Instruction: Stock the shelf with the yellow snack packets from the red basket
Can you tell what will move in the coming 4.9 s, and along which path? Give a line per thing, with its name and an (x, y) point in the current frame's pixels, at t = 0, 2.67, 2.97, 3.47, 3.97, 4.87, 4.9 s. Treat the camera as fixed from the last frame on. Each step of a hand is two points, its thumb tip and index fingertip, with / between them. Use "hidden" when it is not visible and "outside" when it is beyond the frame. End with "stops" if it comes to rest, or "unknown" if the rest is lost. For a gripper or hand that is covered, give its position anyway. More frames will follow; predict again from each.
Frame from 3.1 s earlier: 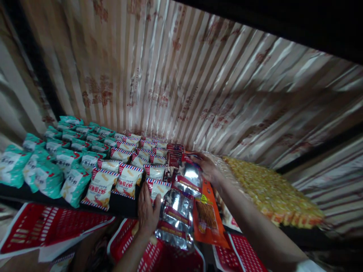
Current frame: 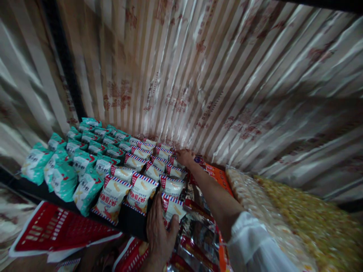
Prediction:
white snack packet with striped edges: hidden (85, 239) (131, 228) (137, 208) stops
white snack packet with striped edges: (172, 211) (144, 233) stops
left hand: (172, 215)/(160, 197) (82, 269)/(78, 233) (118, 264)/(120, 225) (113, 250)/(119, 221) (120, 239)/(128, 220) (134, 222)/(126, 200) (134, 222)/(126, 200)

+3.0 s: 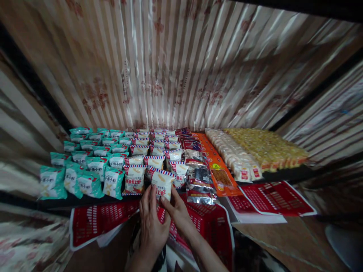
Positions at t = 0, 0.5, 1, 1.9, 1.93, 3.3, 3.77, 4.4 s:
white snack packet with striped edges: (162, 185) (158, 177) (158, 179) (157, 178) (157, 179) (161, 176) stops
left hand: (162, 205)/(155, 186) (154, 204)/(151, 187) (156, 198)/(156, 185) (159, 186)/(148, 176) (160, 186)/(148, 176) (163, 184)/(151, 176) stops
right hand: (163, 195)/(163, 181) (162, 186)/(165, 176) (163, 185)/(167, 173) (150, 157)/(146, 153) (150, 157)/(146, 154) (157, 149)/(155, 149) (176, 159)/(171, 155) (178, 180)/(172, 175)

